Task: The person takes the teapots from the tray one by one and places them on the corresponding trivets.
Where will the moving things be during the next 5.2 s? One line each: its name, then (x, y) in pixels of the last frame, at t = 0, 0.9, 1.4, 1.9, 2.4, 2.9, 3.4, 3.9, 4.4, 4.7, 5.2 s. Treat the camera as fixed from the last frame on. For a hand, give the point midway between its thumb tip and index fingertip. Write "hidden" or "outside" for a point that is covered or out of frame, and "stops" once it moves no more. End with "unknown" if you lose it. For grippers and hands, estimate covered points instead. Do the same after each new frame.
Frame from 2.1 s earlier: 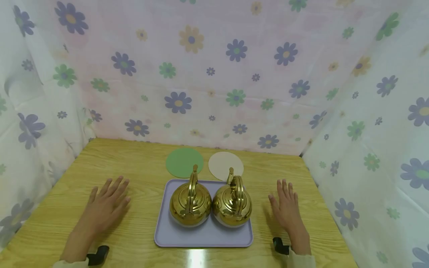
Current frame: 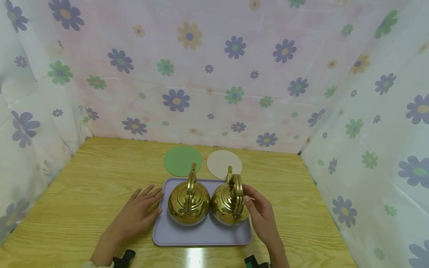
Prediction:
gold metal teapot: (231, 203) (231, 203) (230, 203) (231, 203) (230, 203) (230, 203) (231, 201) (231, 199) (230, 198) (231, 196) (232, 192)
right hand: (239, 191) (236, 188) (231, 187) (231, 188) (231, 190) (230, 188) (233, 186) (233, 184) (232, 182) (233, 180) (233, 177)

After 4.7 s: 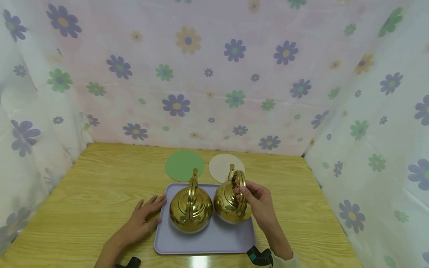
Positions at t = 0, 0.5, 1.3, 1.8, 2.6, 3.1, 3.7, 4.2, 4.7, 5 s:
gold metal teapot: (233, 201) (234, 197) (233, 193) (233, 192) (231, 189) (230, 185) (229, 182) (227, 181) stops
right hand: (234, 185) (235, 182) (234, 178) (235, 175) (232, 172) (231, 168) (230, 165) (228, 165) (227, 163) (226, 162)

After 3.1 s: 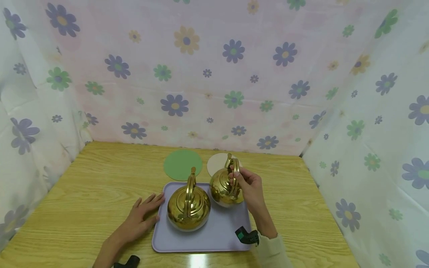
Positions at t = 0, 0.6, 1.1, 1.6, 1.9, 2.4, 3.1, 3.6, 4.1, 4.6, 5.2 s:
gold metal teapot: (227, 186) (226, 184) (225, 183) (224, 181) (224, 180) (222, 178) (224, 176) (225, 175) (225, 172) (225, 171) (225, 166)
right hand: (229, 169) (227, 167) (226, 166) (225, 164) (224, 163) (222, 162) (225, 159) (225, 157) (225, 154) (225, 153) (224, 150)

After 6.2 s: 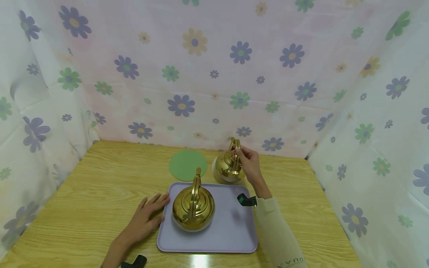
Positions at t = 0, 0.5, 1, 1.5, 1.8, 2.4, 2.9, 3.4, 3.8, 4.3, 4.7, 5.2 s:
right hand: (230, 147) (230, 147) (230, 148) (233, 149) (241, 154) (244, 164) (236, 177) (228, 187) (220, 191) (209, 191) (196, 191) (186, 190)

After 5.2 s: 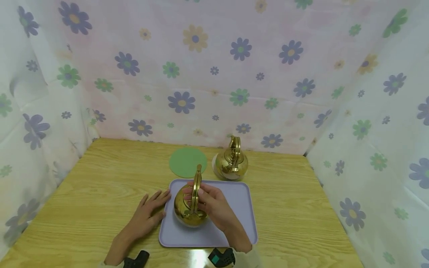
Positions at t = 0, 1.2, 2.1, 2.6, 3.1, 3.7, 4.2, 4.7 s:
gold metal teapot: (194, 204) (194, 204) (193, 203) (193, 202) (192, 199) (193, 194) (194, 189) (192, 187)
right hand: (188, 186) (187, 189) (187, 186) (186, 186) (185, 184) (187, 180) (189, 176) (187, 174)

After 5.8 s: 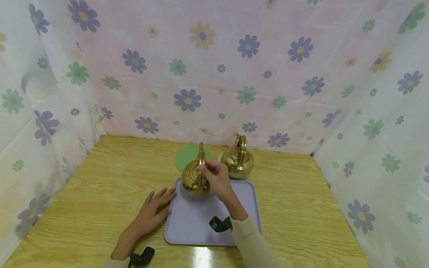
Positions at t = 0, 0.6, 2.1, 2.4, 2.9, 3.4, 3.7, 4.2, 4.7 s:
gold metal teapot: (198, 178) (197, 174) (194, 163) (195, 160) stops
right hand: (194, 164) (193, 160) (190, 145) (189, 142) (188, 140) stops

